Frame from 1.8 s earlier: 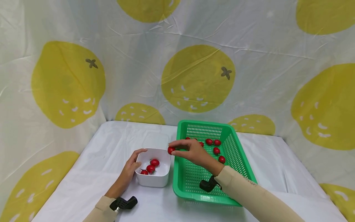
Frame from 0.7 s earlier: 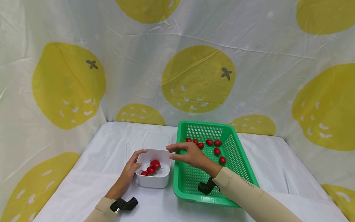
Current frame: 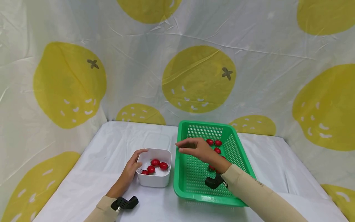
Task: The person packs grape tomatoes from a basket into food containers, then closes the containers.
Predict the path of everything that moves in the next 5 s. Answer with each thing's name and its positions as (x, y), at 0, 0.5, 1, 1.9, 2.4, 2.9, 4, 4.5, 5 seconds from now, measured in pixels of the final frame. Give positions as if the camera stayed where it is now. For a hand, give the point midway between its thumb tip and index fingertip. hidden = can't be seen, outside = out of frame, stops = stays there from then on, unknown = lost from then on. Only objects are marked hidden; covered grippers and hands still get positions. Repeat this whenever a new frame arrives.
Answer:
red grape tomato: hidden (196, 150) (196, 150) (196, 150) (195, 151) (194, 154) (189, 147) (187, 147) (183, 147)
right hand: (182, 149) (191, 144) (196, 141) (198, 144) (197, 149) (197, 154) (193, 148) (190, 147) (187, 147)

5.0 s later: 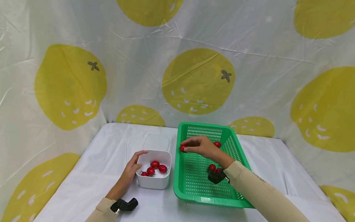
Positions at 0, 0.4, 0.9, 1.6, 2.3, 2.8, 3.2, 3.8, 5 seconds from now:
red grape tomato: (183, 148) (177, 149) (169, 150) (166, 154) (153, 176) stops
right hand: (187, 148) (180, 149) (172, 150) (169, 153) (169, 152) (170, 150) (177, 143) (186, 138) (188, 143)

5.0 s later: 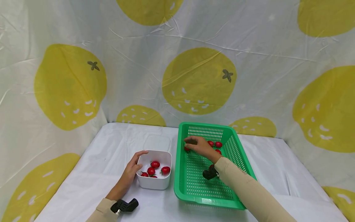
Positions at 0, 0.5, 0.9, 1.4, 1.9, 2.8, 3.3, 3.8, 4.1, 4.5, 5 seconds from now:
red grape tomato: (187, 149) (187, 149) (187, 151) (187, 151) (187, 149) (186, 137) (176, 140) (168, 150) (167, 152) (159, 174) (159, 174)
right hand: (189, 143) (189, 146) (189, 151) (190, 152) (190, 150) (189, 136) (180, 140) (171, 150) (169, 152) stops

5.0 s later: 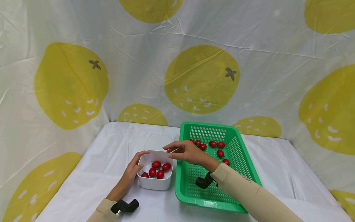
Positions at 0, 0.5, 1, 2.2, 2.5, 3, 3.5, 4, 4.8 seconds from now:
right hand: (169, 153) (172, 151) (186, 143) (203, 141) (204, 142) (204, 144) (206, 147) (206, 149) (205, 146)

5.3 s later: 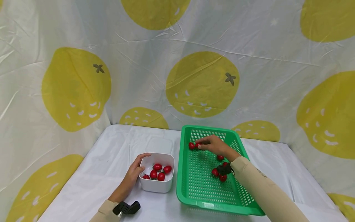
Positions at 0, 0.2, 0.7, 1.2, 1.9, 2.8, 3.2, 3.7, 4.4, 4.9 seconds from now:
red grape tomato: (198, 146) (195, 144) (184, 141) (171, 146) (161, 151) (158, 168) stops
right hand: (201, 146) (198, 144) (186, 142) (172, 147) (162, 153) (162, 154) (163, 153) (177, 147) (190, 139) (193, 140)

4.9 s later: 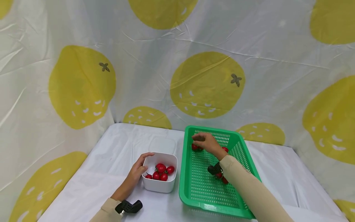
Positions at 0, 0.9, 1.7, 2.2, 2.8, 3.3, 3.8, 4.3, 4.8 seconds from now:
red grape tomato: (195, 147) (193, 148) (193, 149) (193, 147) (192, 149) (185, 150) (168, 157) (162, 156) (159, 158)
right hand: (197, 141) (196, 146) (196, 149) (196, 147) (196, 149) (189, 151) (172, 157) (164, 156) (164, 155)

